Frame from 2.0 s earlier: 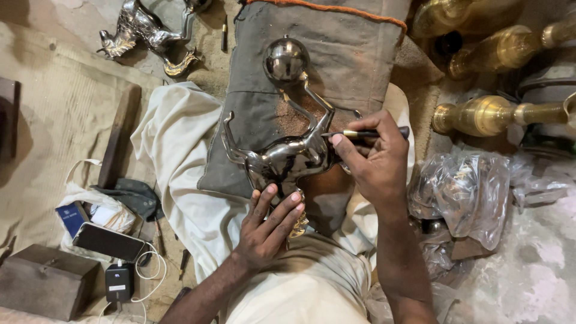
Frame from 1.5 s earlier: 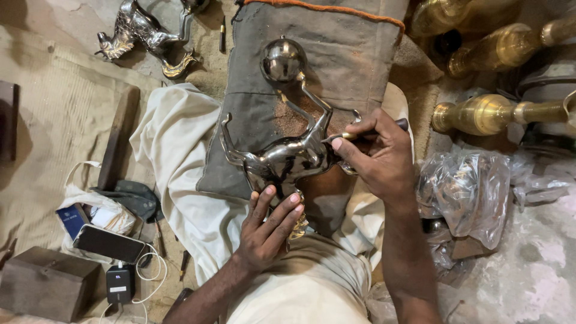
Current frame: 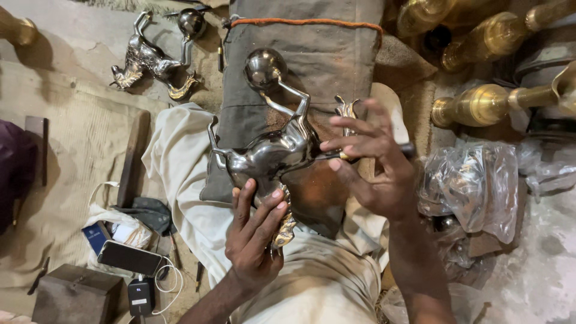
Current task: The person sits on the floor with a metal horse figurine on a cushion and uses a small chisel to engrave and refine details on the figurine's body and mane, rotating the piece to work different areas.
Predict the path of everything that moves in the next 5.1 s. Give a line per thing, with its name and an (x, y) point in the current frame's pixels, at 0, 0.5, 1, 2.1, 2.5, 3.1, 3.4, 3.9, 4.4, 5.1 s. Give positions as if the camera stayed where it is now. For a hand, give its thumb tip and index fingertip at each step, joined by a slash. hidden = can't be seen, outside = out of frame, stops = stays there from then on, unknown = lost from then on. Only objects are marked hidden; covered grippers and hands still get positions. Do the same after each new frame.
dark metal horse figurine with ball base: (272, 153) (265, 145) (261, 143) (224, 128) (201, 136) (241, 117) (251, 105) stops
small dark-handled chisel: (362, 153) (357, 136) (356, 135) (343, 142) (290, 84) (331, 150) (354, 118) (309, 73) (303, 71) (302, 78)
left hand: (279, 221)/(282, 201) (277, 214)/(277, 198) (278, 210)/(273, 194) (225, 207)/(166, 190) (202, 231)/(106, 193) (190, 128)/(178, 101) (208, 116)/(199, 90) (207, 114)/(194, 87) (209, 115)/(197, 89) (209, 115)/(199, 90)
right hand: (332, 161)/(348, 151) (325, 140)/(345, 134) (322, 142)/(344, 134) (311, 154)/(332, 138) (272, 93)/(279, 83) (313, 157)/(322, 145) (327, 114)/(341, 108) (282, 70)/(299, 64) (278, 62)/(292, 63) (276, 78)/(292, 74)

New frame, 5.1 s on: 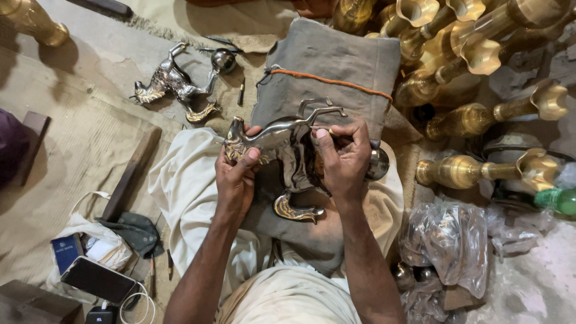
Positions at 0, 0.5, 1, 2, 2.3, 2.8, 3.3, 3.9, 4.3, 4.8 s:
small dark-handled chisel: (343, 136) (341, 142) (342, 144) (340, 170) (340, 172) (340, 176) (347, 174) (349, 178) (353, 184) (357, 195)
right hand: (321, 132)/(335, 132) (320, 139)/(333, 138) (319, 145)/(330, 143) (324, 169)/(332, 167) (323, 171)/(330, 169) (322, 176)/(330, 172) (325, 180)/(334, 178) (326, 182)/(335, 184) (330, 190)/(338, 190) (334, 200)/(338, 202)

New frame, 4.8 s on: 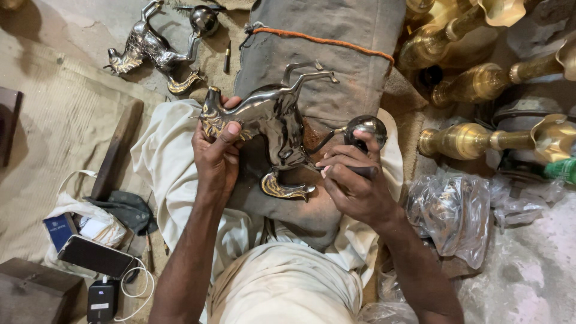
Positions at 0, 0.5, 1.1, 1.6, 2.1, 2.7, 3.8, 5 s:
dark metal horse figurine with ball base: (276, 116) (277, 116) (274, 114) (273, 114) (274, 115) (275, 115) (277, 116) (307, 95)
small dark-handled chisel: (347, 170) (343, 163) (331, 108) (328, 108) (327, 108) (333, 125) (336, 151) (391, 169)
left hand: (235, 127)/(220, 99) (236, 126)/(222, 99) (236, 123)/(224, 95) (235, 124)/(223, 96) (236, 124)/(223, 97) (236, 124)/(223, 99) (235, 125)/(223, 99) (268, 30)/(277, 14)
right hand: (322, 176)/(326, 178) (328, 176)/(330, 176) (304, 101)/(321, 97) (304, 106)/(319, 104) (303, 112)/(315, 107) (307, 132)/(317, 128) (312, 161)/(321, 158) (357, 168)/(373, 161)

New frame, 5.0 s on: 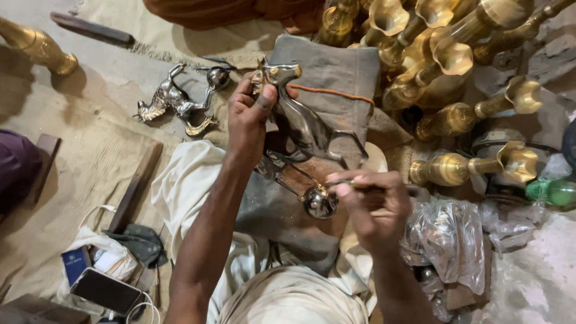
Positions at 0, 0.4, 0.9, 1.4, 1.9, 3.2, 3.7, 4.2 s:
dark metal horse figurine with ball base: (301, 132) (288, 155) (279, 184) (278, 185) (281, 181) (291, 169) (293, 155) (293, 146)
small dark-handled chisel: (369, 186) (360, 158) (337, 183) (335, 168) (339, 169) (356, 201) (365, 190) (367, 180)
left hand: (272, 89)/(278, 78) (273, 128)/(261, 106) (254, 166)/(238, 134) (255, 168)/(241, 135) (258, 163)/(242, 130) (267, 147)/(252, 118) (279, 127)/(267, 99) (287, 113)/(277, 86)
right hand: (343, 187)/(355, 180) (327, 161)/(335, 154) (304, 195)/(318, 185) (305, 188)/(312, 173) (308, 186)/(314, 174) (318, 193)/(331, 194) (330, 183)/(342, 182) (338, 176)/(347, 174)

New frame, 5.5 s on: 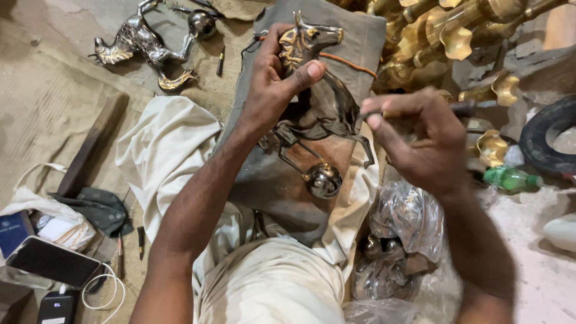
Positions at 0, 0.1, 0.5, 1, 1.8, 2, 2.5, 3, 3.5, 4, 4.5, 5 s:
dark metal horse figurine with ball base: (322, 106) (320, 105) (322, 107) (324, 108) (326, 110) (327, 110) (328, 111) (325, 112) (315, 100) (310, 151) (305, 148) (306, 148)
small dark-handled chisel: (414, 112) (408, 104) (396, 90) (399, 90) (399, 130) (396, 140) (392, 156) (403, 199) (417, 248) (383, 183) (371, 171) (374, 167)
left hand: (319, 67)/(308, 41) (321, 67)/(308, 40) (318, 68)/(307, 40) (322, 71)/(312, 42) (324, 69)/(312, 43) (323, 71)/(310, 43) (324, 69)/(310, 43) (317, 76)/(304, 43) (291, 80)/(266, 49) (325, 199)/(319, 174) (321, 194)/(313, 168) (318, 192)/(313, 168)
right hand: (370, 123)/(385, 118) (372, 109)/(395, 100) (361, 94)/(383, 90) (363, 96)/(382, 94) (364, 127)/(382, 125) (361, 132)/(377, 132) (355, 145)/(370, 145) outside (376, 253)/(384, 251) (367, 182)/(377, 180) (352, 160)/(368, 162) (356, 154)/(366, 160)

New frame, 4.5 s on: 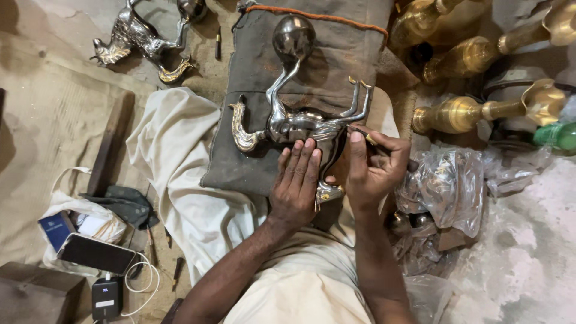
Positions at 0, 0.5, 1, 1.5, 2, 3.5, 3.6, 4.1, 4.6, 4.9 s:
small dark-handled chisel: (380, 147) (384, 142) (383, 142) (384, 140) (389, 135) (385, 142) (382, 142) (385, 132) stops
right hand: (357, 136)/(376, 137) (362, 128)/(375, 134) (357, 135)/(371, 136) (356, 140)/(366, 136) (353, 137)/(365, 133) (355, 135)/(377, 133) (352, 133)/(373, 131) (356, 126)/(371, 126) (354, 133)/(368, 128) (354, 137)/(367, 133)

